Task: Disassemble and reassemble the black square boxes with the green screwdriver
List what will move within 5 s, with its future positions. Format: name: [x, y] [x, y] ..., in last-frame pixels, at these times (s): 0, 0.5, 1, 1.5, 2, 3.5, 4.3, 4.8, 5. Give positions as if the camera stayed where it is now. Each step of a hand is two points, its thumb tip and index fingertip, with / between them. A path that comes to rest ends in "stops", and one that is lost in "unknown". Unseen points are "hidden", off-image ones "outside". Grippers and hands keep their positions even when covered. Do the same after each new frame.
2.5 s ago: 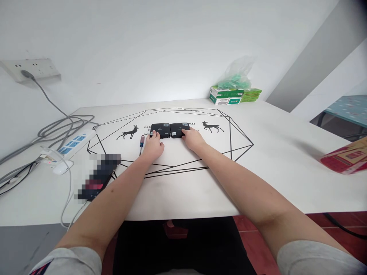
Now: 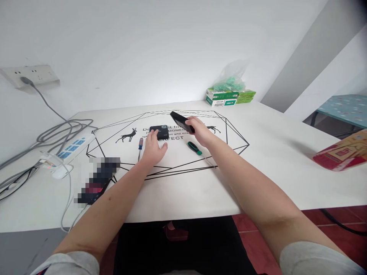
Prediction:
black square box: [182, 122] [171, 142] [178, 156] stops
green-handled screwdriver: [197, 150] [197, 150] [194, 140] [183, 131] [183, 132] [182, 135] [181, 135] [183, 134] [184, 133]
left hand: [164, 143]/[158, 130] [173, 156]/[165, 131] [179, 170]/[177, 146] [180, 169]/[179, 146] [180, 168]/[179, 146] [179, 168]/[180, 147] [180, 168]/[179, 146] [180, 168]/[180, 146] [179, 169]/[177, 144]
right hand: [186, 122]/[184, 121] [178, 124]/[180, 137] [188, 132]/[187, 121] [179, 126]/[177, 117] [179, 127]/[176, 117] [179, 125]/[181, 125] [187, 127]/[176, 125] [180, 127]/[183, 120] [186, 125]/[180, 121]

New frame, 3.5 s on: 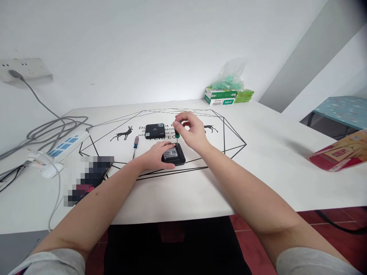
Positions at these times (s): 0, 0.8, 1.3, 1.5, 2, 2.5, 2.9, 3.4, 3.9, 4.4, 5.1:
left hand: [175, 167]/[176, 145] [175, 167]/[176, 145] [175, 167]/[176, 145] [174, 168]/[173, 143] [171, 169]/[163, 141] stops
right hand: [175, 123]/[176, 123] [182, 125]/[172, 122] [176, 125]/[179, 118] [182, 123]/[176, 119] [177, 123]/[175, 119] [185, 124]/[173, 120] [171, 128]/[177, 120] [180, 125]/[170, 121] [174, 127]/[174, 117] [176, 124]/[178, 114] [175, 121]/[183, 114]

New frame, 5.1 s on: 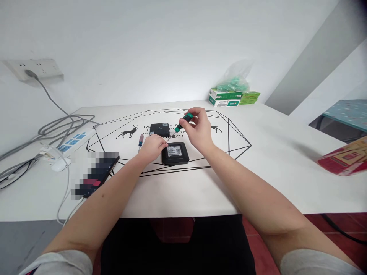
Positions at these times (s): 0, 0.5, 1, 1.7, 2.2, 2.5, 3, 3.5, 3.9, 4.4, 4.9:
black square box: [175, 154] [175, 154] [175, 154] [175, 154] [180, 155] [182, 156] stops
green-handled screwdriver: [180, 127] [181, 126] [180, 128] [178, 130] [178, 130] [178, 131] [177, 131] [176, 132] stops
left hand: [167, 143]/[166, 148] [153, 145]/[157, 141] [153, 146]/[155, 135] [151, 142]/[153, 146] [175, 171]/[170, 144] [176, 171]/[173, 144] [180, 173]/[175, 144] [180, 173]/[173, 143] stops
right hand: [180, 120]/[188, 113] [179, 121]/[186, 113] [178, 123]/[183, 114] [175, 125]/[181, 117] [175, 125]/[180, 117] [175, 126]/[178, 118] [173, 127]/[176, 118] [174, 128]/[171, 118] [179, 127]/[169, 122] [172, 129]/[175, 119] [182, 126]/[171, 120]

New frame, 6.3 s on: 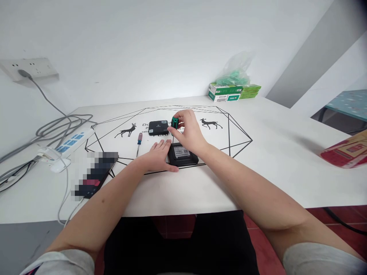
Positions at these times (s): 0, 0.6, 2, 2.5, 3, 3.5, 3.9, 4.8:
right hand: [170, 128]/[172, 119] [178, 127]/[168, 115] [176, 126]/[177, 111] [176, 128]/[174, 114] [173, 127]/[171, 115] [172, 127]/[169, 115] [174, 125]/[174, 112] [170, 128]/[171, 116]

